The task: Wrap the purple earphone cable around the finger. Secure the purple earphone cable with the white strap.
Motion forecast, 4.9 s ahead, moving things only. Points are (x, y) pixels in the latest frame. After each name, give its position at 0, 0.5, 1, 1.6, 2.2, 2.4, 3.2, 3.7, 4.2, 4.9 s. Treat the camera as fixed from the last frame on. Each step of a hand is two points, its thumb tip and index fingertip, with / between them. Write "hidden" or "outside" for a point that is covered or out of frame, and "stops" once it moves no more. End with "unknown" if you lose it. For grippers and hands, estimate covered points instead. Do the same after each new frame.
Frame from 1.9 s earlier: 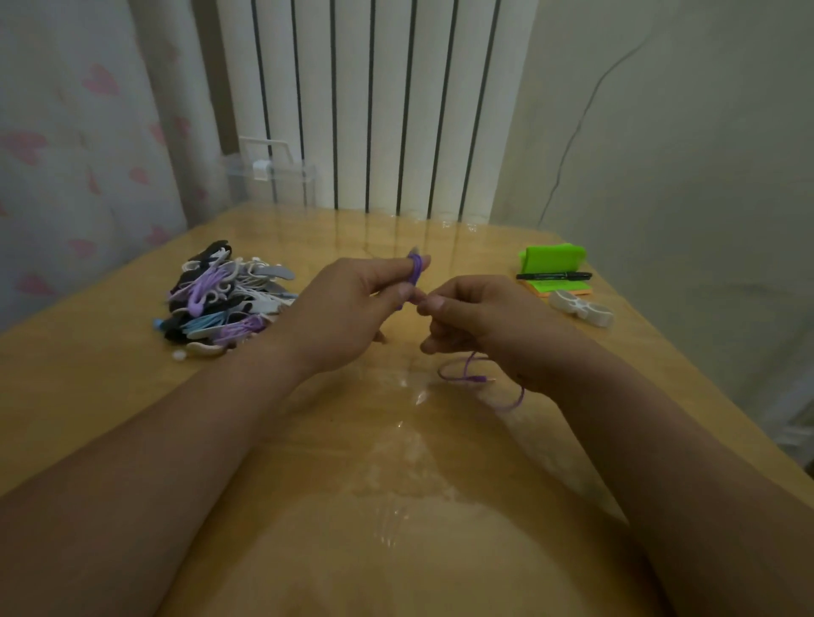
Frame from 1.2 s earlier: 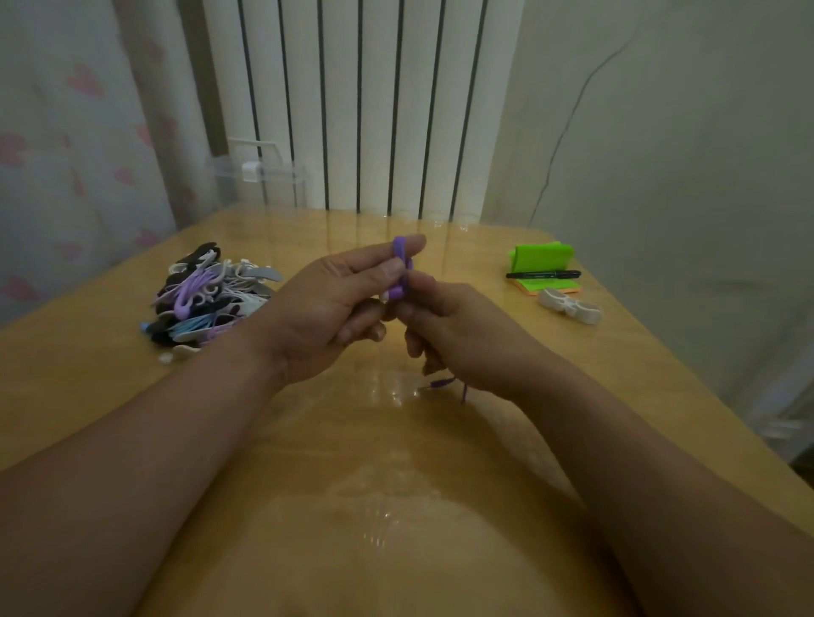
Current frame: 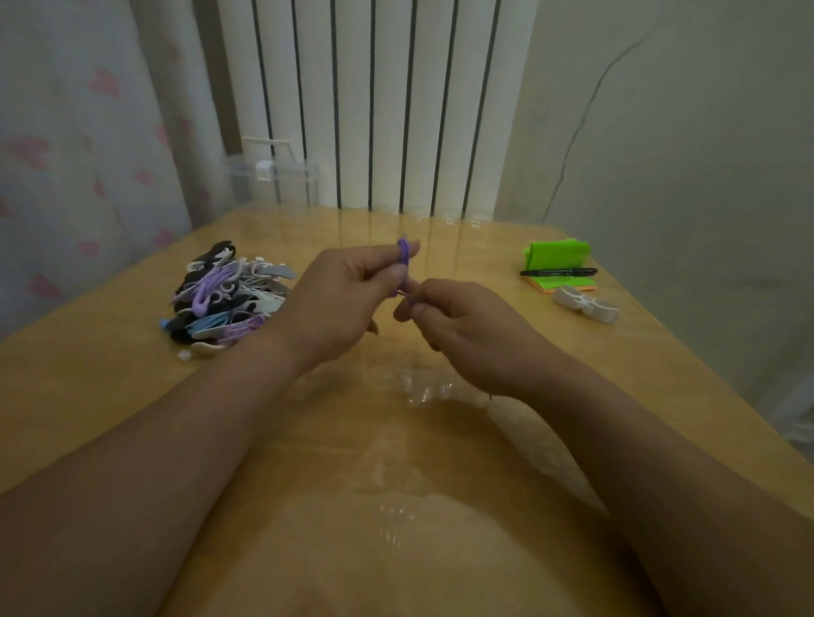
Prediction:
purple earphone cable: (404, 256) (430, 271) (413, 268) (411, 270) (446, 309) (447, 313) (411, 262) (418, 271) (417, 270) (416, 259)
white strap: (586, 305) (586, 305) (586, 305) (586, 305) (573, 299) (570, 298) (462, 294) (463, 298) (469, 292) (458, 288)
left hand: (395, 266)/(411, 240) (416, 286)/(439, 303) (406, 271)/(432, 271) (409, 268)/(422, 256) (446, 302)/(464, 293) (448, 305)/(467, 296) (399, 262)/(419, 262) (407, 270)/(422, 283) (407, 267)/(422, 284) (404, 261)/(432, 271)
right hand: (414, 305)/(398, 318) (449, 286)/(437, 294) (426, 307)/(421, 313) (454, 298)/(460, 297) (575, 300)/(582, 289) (571, 297)/(588, 299) (448, 262)/(433, 286) (448, 268)/(423, 288) (450, 268)/(432, 291) (446, 260)/(421, 294)

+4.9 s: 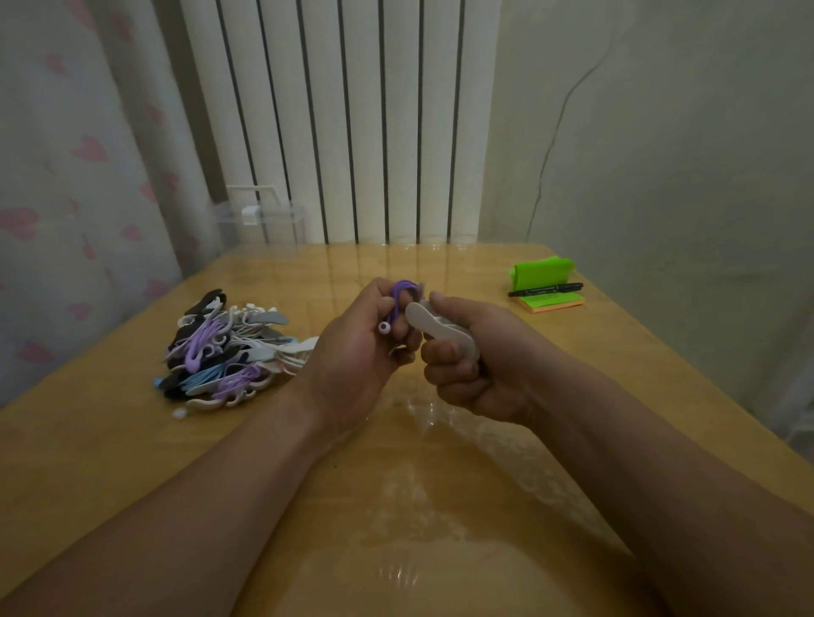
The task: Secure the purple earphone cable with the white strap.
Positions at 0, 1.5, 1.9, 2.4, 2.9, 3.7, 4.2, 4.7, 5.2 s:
purple earphone cable: (402, 298) (447, 301) (402, 293) (403, 346) (414, 334) (414, 315) (414, 327) (413, 332) (414, 314)
white strap: (441, 329) (452, 290) (439, 291) (454, 294) (438, 316) (429, 340) (399, 332) (396, 323) (405, 323)
left hand: (391, 300)/(418, 308) (494, 342)/(458, 319) (432, 285)/(433, 312) (413, 299)/(444, 321) (420, 314)/(438, 320) (424, 324)/(439, 316) (406, 331)/(422, 315) (401, 323)/(417, 305) (407, 314)/(408, 307)
right hand: (431, 296)/(409, 333) (469, 243)/(426, 272) (439, 315)/(426, 286) (425, 296)/(426, 304) (422, 316)/(430, 318) (408, 337)/(423, 314) (413, 331)/(419, 303) (409, 327)/(413, 301) (414, 337)/(422, 310)

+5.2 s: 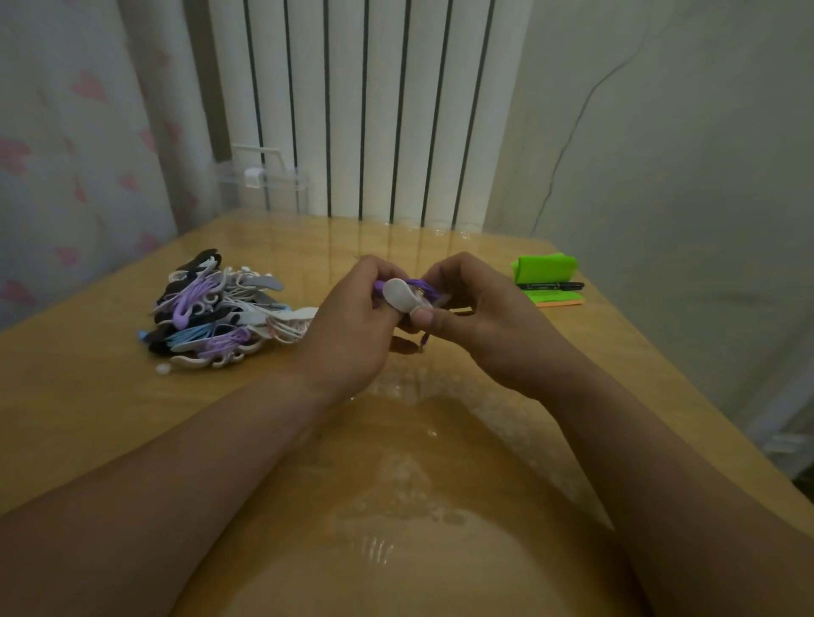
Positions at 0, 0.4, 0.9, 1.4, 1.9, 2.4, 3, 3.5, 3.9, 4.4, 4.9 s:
purple earphone cable: (415, 291) (425, 314) (430, 319) (429, 312) (430, 300) (437, 322) (427, 345) (420, 326) (412, 313) (399, 306) (429, 328)
white strap: (406, 298) (411, 319) (415, 298) (414, 301) (420, 312) (427, 325) (427, 330) (419, 317) (419, 299) (404, 295) (416, 318)
left hand: (408, 291)/(409, 284) (417, 313)/(413, 309) (419, 293)/(428, 301) (412, 297)/(436, 305) (427, 314)/(425, 285) (432, 329)/(428, 302) (422, 319)/(412, 306) (419, 315)/(422, 322) (402, 301)/(421, 310) (393, 294)/(408, 296) (428, 319)/(431, 322)
right hand: (412, 315)/(424, 289) (421, 337)/(426, 312) (430, 309)/(426, 298) (435, 301)/(419, 289) (439, 316)/(425, 291) (436, 328)/(425, 316) (435, 303)/(425, 316) (435, 302)/(426, 291) (446, 330)/(443, 331) (417, 329)/(411, 336) (439, 304)/(438, 309)

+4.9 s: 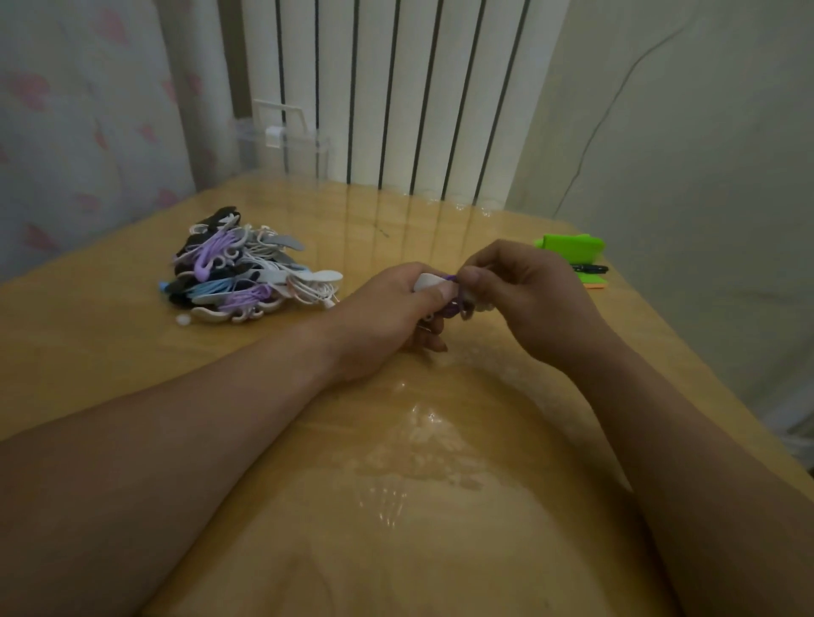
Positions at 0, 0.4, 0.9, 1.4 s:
purple earphone cable: (453, 298) (454, 286) (446, 281) (435, 282)
left hand: (452, 288)/(455, 292) (453, 280)/(448, 287) (452, 287)/(447, 287) (453, 287)/(446, 276)
right hand: (466, 273)/(463, 278) (465, 264)/(464, 269) (461, 264)/(464, 268) (457, 253)/(458, 274)

